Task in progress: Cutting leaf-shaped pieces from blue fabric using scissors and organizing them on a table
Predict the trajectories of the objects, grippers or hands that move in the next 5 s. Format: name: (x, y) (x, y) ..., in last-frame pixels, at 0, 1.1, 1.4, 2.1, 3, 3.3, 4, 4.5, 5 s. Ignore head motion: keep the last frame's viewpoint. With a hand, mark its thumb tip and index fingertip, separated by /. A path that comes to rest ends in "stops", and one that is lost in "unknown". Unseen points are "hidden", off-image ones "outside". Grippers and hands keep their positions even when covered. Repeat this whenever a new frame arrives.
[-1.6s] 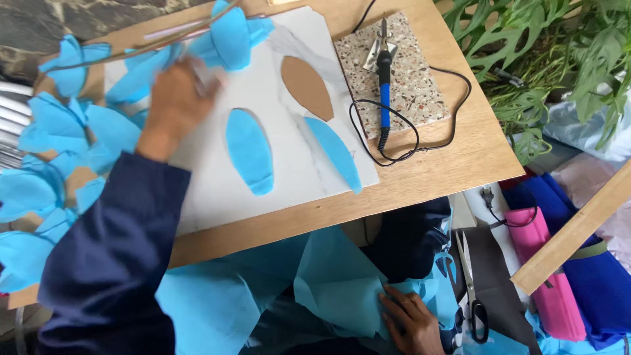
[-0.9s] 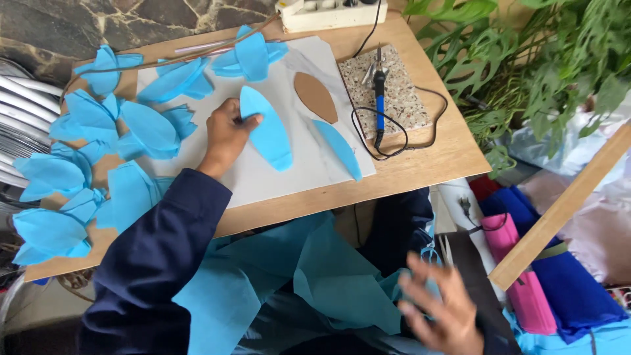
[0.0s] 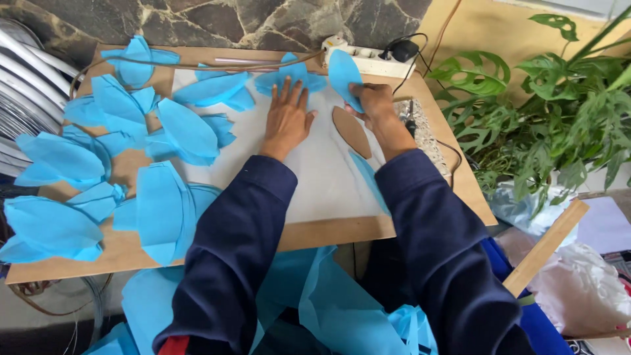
flat blue fabric leaf: (345, 79) (325, 91) (327, 95) (334, 101) (329, 99) (326, 79) (318, 85) (286, 81) (293, 80)
right hand: (351, 86)/(354, 89) (317, 85)/(323, 89) (318, 89)/(321, 91) (330, 100)/(323, 104) (336, 98)/(343, 95) (339, 83)/(341, 82) (333, 85)/(335, 81) (305, 89)/(303, 91) (314, 94)/(300, 84)

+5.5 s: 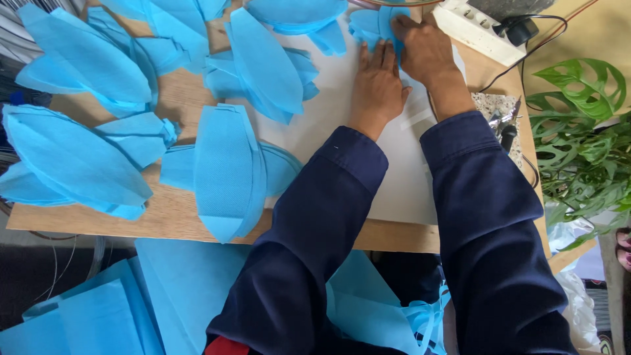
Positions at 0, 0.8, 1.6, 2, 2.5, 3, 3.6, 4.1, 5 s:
narrow folded blue fabric leaf: (451, 170) (451, 170) (451, 170) (451, 170) (451, 170) (421, 152) (412, 163) stops
large blue fabric sheet with cutouts: (355, 294) (355, 294) (355, 294) (355, 294) (355, 294) (355, 294) (355, 294) (345, 285) (417, 297)
left hand: (411, 87)/(394, 51) (410, 86)/(396, 51) (397, 81)/(391, 60) (398, 81)/(398, 57) (411, 79)/(429, 57) (418, 177)/(425, 163) (487, 338)/(500, 313) outside/(396, 314) (474, 317)/(463, 315)
right hand: (401, 44)/(395, 24) (432, 33)/(423, 22) (407, 57)/(412, 49) (413, 47)/(424, 39) (488, 201)/(493, 176) (428, 202)/(429, 201) (497, 336)/(504, 319) outside/(476, 354) outside

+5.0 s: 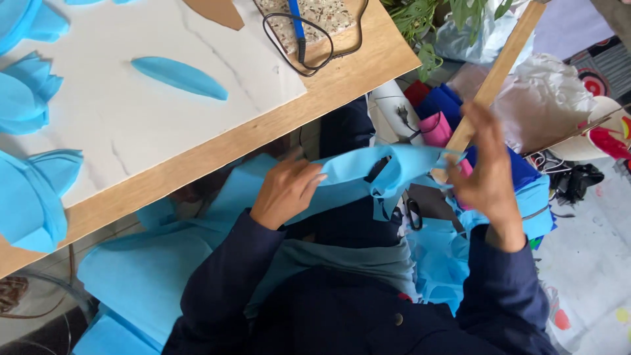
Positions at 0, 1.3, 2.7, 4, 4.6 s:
large blue fabric sheet with cutouts: (246, 192) (258, 216) (257, 202) (256, 215) (258, 215)
left hand: (322, 174)/(316, 179) (270, 236)/(279, 237) (286, 210)/(271, 218) (362, 252)/(371, 229) (361, 249)/(369, 228)
right hand: (449, 162)/(457, 111) (419, 228)/(404, 221) (395, 222)/(398, 226) (418, 222)/(420, 211) (406, 238)/(402, 247)

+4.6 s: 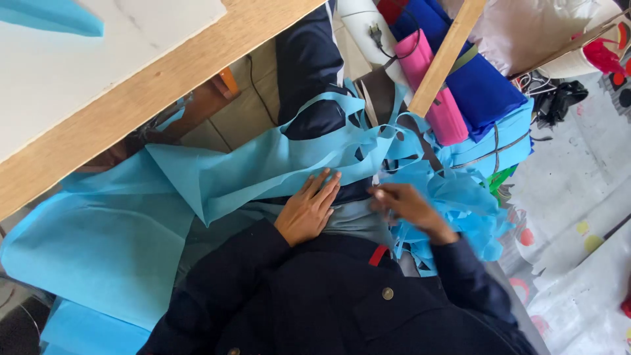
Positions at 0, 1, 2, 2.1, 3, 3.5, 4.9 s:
large blue fabric sheet with cutouts: (207, 182) (208, 181) (195, 177) (197, 176) (205, 178) (204, 180) (201, 151)
left hand: (332, 207)/(340, 183) (307, 201)/(294, 170) (271, 155)/(250, 168) (271, 155)/(251, 169) (344, 225)/(348, 184) (298, 222)/(291, 187) (278, 151)/(275, 143)
right hand: (380, 191)/(376, 199) (369, 165)/(373, 171) (376, 163)/(380, 173) (375, 165)/(380, 174) (371, 170)/(376, 178) (372, 170)/(377, 179) (416, 178)/(426, 175)

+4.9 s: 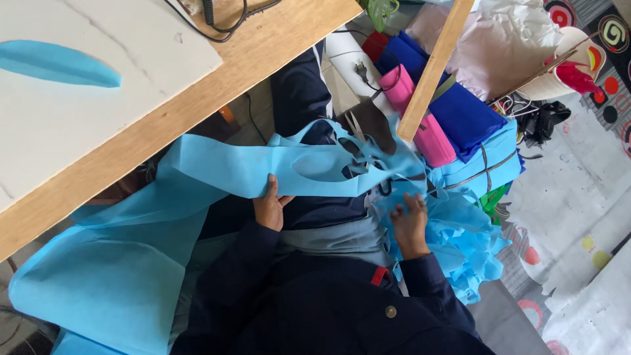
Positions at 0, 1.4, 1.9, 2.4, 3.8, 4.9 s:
large blue fabric sheet with cutouts: (202, 177) (191, 177) (184, 180) (179, 186) (181, 172) (167, 192)
left hand: (273, 175)/(271, 168) (268, 168)/(262, 167) (269, 173)/(277, 183) (268, 171)/(276, 184) (270, 172)/(279, 185) (245, 160)/(243, 151)
right hand: (406, 197)/(417, 194) (327, 177)/(338, 181) (324, 177)/(334, 174) (284, 189)/(277, 183) outside/(266, 296) (290, 195)/(281, 177)

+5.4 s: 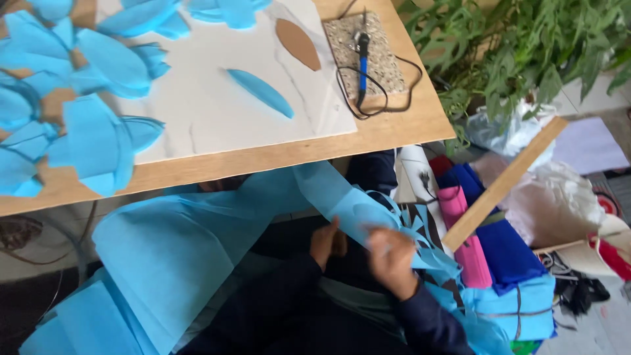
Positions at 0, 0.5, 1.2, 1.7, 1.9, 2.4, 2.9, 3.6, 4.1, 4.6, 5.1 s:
large blue fabric sheet with cutouts: (276, 194) (280, 189) (280, 189) (280, 189) (283, 195) (284, 193) (277, 193) (275, 197) (276, 195) (274, 198) (262, 199)
left hand: (337, 215)/(343, 249) (321, 238)/(326, 245) (348, 253)/(341, 262) (328, 225)/(329, 232) (343, 238)/(340, 228) (350, 211)/(347, 198) (339, 200)/(331, 183) (331, 216)/(324, 204) (337, 218)/(340, 211) (329, 214)/(332, 207) (310, 190)/(311, 185)
right hand: (376, 238)/(366, 241) (352, 247)/(359, 261) (429, 282)/(350, 242) (398, 241)/(404, 203) (376, 252)/(381, 230) (364, 226)/(357, 215) (408, 237)/(400, 230) (398, 283)/(392, 279) (378, 267)/(376, 257) (357, 230)/(352, 227) (379, 239)/(367, 231)

